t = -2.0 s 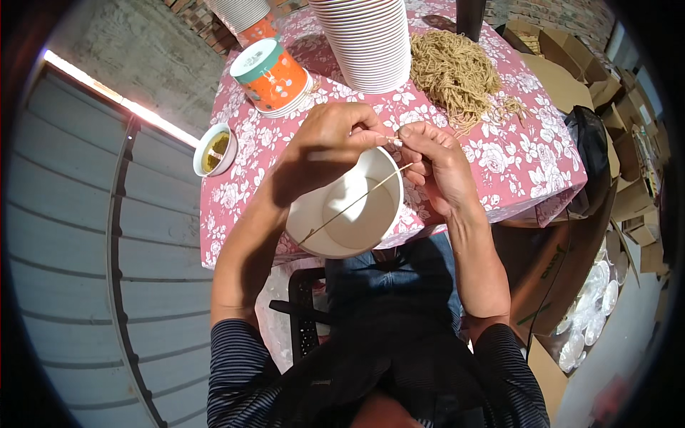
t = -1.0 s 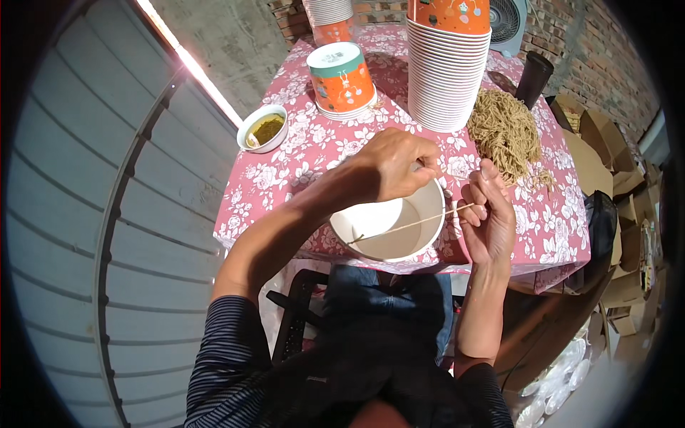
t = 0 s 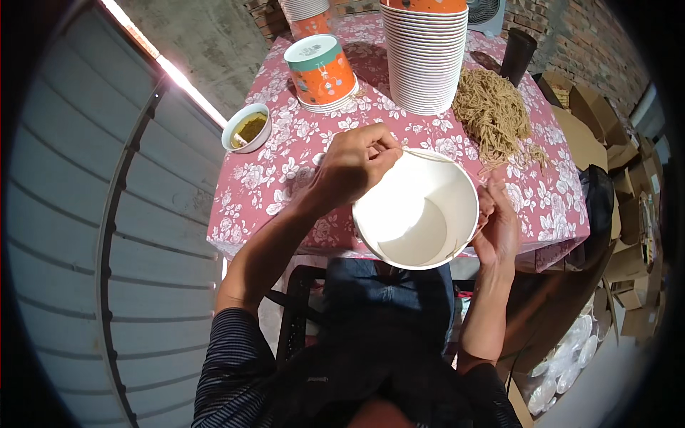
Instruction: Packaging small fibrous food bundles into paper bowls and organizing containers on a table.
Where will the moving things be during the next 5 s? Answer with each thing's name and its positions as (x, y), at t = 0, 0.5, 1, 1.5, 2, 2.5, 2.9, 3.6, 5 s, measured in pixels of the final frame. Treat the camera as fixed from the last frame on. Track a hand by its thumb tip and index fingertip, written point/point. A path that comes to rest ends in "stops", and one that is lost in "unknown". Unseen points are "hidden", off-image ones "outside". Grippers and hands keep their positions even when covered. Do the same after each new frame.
orange Halloween paper bucket: (415, 209) (419, 211) (422, 207) (389, 161) (315, 29) (316, 67) stops
piece of tan twine: (467, 171) (478, 193) hidden hidden hidden hidden hidden hidden hidden
left hand: (398, 153)/(392, 155) (398, 154)/(394, 155) (411, 236)/(420, 201) (363, 183)/(369, 169) (274, 49)/(284, 45) (315, 108)/(321, 112) (315, 235)/(313, 235) (316, 221)/(316, 222) (316, 200)/(312, 203)
right hand: (491, 182)/(488, 171) (467, 187)/(460, 190) (448, 202)/(448, 201) (445, 198)/(440, 197) (439, 207)/(436, 205) (442, 209)/(437, 210) (451, 194)/(448, 200) (453, 191)/(452, 195) (441, 198)/(438, 201)

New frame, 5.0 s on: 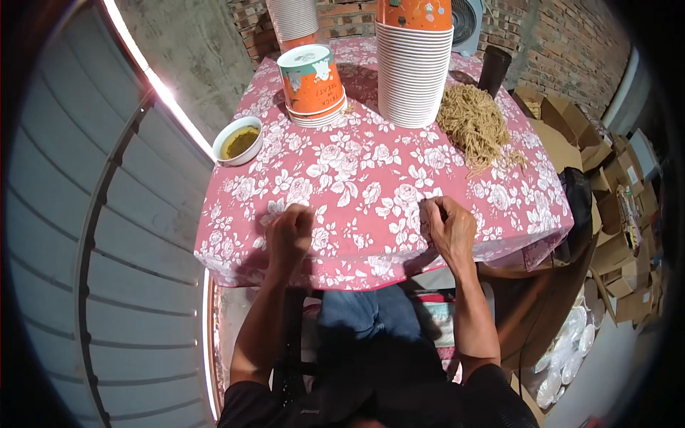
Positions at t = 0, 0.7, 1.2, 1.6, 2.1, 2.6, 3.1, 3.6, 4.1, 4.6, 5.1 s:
orange Halloween paper bucket: (414, 13) (414, 13) (414, 13) (411, 2) outside outside outside outside (375, 141) (385, 184) (380, 174)
left hand: (309, 212)/(305, 216) (302, 215)/(299, 218) (368, 50)/(361, 44) (377, 29)/(376, 31) (373, 20)/(376, 25) (377, 15)/(376, 22) outside outside (351, 109)/(353, 84) (359, 152)/(366, 146) (368, 159)/(367, 153)
right hand: (433, 203)/(430, 207) (436, 181)/(431, 185) (458, 50)/(466, 44) (451, 39)/(451, 35) (450, 32)/(450, 29) (448, 31)/(453, 16) outside outside (470, 101)/(459, 64) (420, 168)/(417, 147) (424, 161)/(421, 133)

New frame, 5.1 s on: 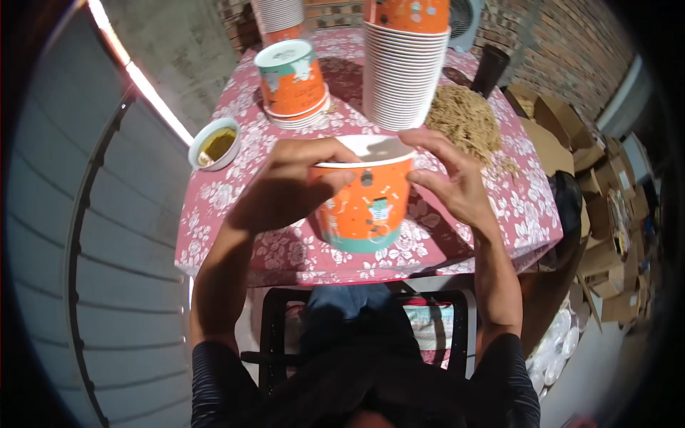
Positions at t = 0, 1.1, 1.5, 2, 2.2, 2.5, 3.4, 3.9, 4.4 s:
orange Halloween paper bucket: (363, 193) (371, 157) stops
piece of tan twine: hidden hidden hidden hidden hidden hidden (479, 168) (478, 171) (452, 195)
left hand: (349, 178)/(350, 169) (311, 138)/(316, 131) (300, 140)/(304, 134) (299, 138)/(303, 134) (302, 138)/(305, 134) (303, 138)/(306, 135) (469, 200)/(472, 168) (479, 182)/(475, 186) (448, 208)/(449, 218)
right hand: (412, 177)/(410, 145) (479, 156)/(482, 154) (493, 157)/(492, 152) (470, 174)/(470, 163) (468, 172)/(472, 167) (473, 162)/(477, 161) (489, 158)/(490, 159) (487, 160)/(488, 160) (464, 179)/(465, 175)

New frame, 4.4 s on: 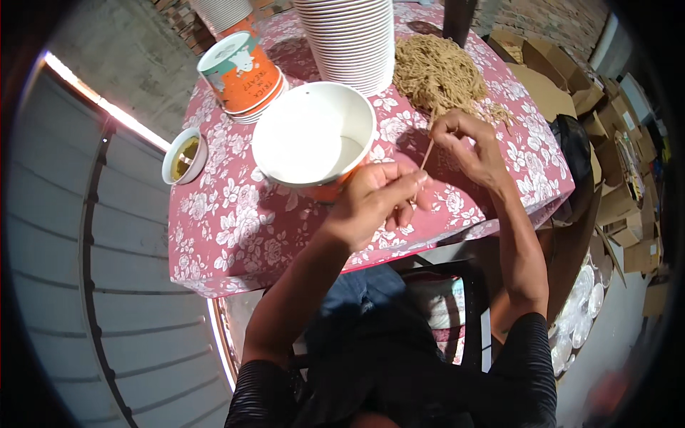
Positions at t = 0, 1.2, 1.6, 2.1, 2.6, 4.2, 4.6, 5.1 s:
orange Halloween paper bucket: (315, 138) (315, 138) (297, 150) (300, 153) (301, 151) (298, 152) (297, 150) (290, 151)
piece of tan twine: (426, 158) (415, 197) (405, 169) (406, 160) stops
left hand: (420, 176)/(426, 187) (300, 214)/(291, 192) (308, 193)/(310, 180) (322, 199)/(319, 168) (325, 200)/(322, 166) (321, 199)/(323, 164) (308, 174)/(326, 162) (329, 176)/(333, 176)
right hand: (439, 137)/(440, 132) (397, 232)/(399, 223) (383, 202)/(384, 198) (359, 200)/(361, 198) (354, 195)/(357, 195) (347, 193)/(350, 189) (345, 189)/(349, 187) (346, 186)/(350, 186)

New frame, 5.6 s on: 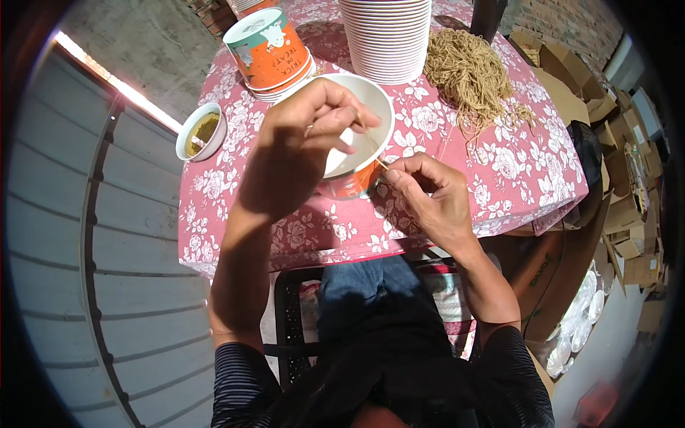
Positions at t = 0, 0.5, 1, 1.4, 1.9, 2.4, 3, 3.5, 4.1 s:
orange Halloween paper bucket: (338, 134) (324, 130) (331, 135) stops
piece of tan twine: (383, 165) (415, 165) (409, 150) (414, 153) (407, 164) (410, 152) (398, 160) (396, 150) (406, 155)
left hand: (352, 110)/(358, 120) (403, 135)/(398, 137) (404, 149)/(395, 159) (404, 145)/(394, 158) (405, 159)/(406, 139) (397, 156)/(397, 144) (391, 157)/(395, 151) (387, 159)/(372, 142) (393, 157)/(389, 150)
right hand: (392, 176)/(388, 172) (442, 167)/(432, 155) (447, 157)/(418, 147) (411, 165)/(415, 150) (411, 175)/(415, 176) (424, 151)/(412, 154) (400, 163)/(399, 163) (401, 165)/(400, 160) (409, 168)/(416, 161)

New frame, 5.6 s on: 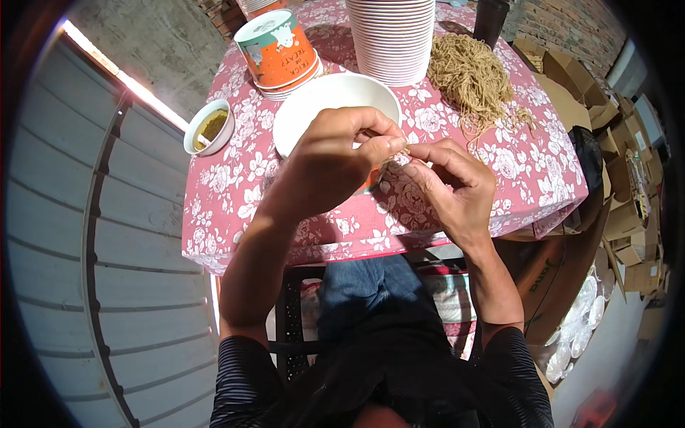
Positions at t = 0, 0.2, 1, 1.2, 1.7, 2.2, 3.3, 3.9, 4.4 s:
orange Halloween paper bucket: (337, 124) (337, 124) (337, 124) (337, 124) (337, 124) (344, 130) (361, 138) (354, 108) (396, 103)
piece of tan twine: (406, 155) (406, 155) (397, 157) (401, 162) (426, 170) (455, 170) (419, 119) (404, 111) (433, 115)
left hand: (397, 144)/(394, 148) (397, 146)/(395, 147) (367, 135)/(378, 126) (369, 134)/(380, 130) (413, 181)/(426, 154) (391, 174)/(403, 160) (292, 170)/(309, 156) (432, 192)/(437, 152) (386, 161)/(363, 152)
right hand: (409, 167)/(409, 151) (410, 161)/(411, 152) (423, 161)/(418, 166) (423, 177)/(421, 177) (450, 176)/(443, 177) (516, 173)/(493, 182) (547, 143)/(539, 90) (550, 151)/(516, 94) (528, 171)/(532, 106)

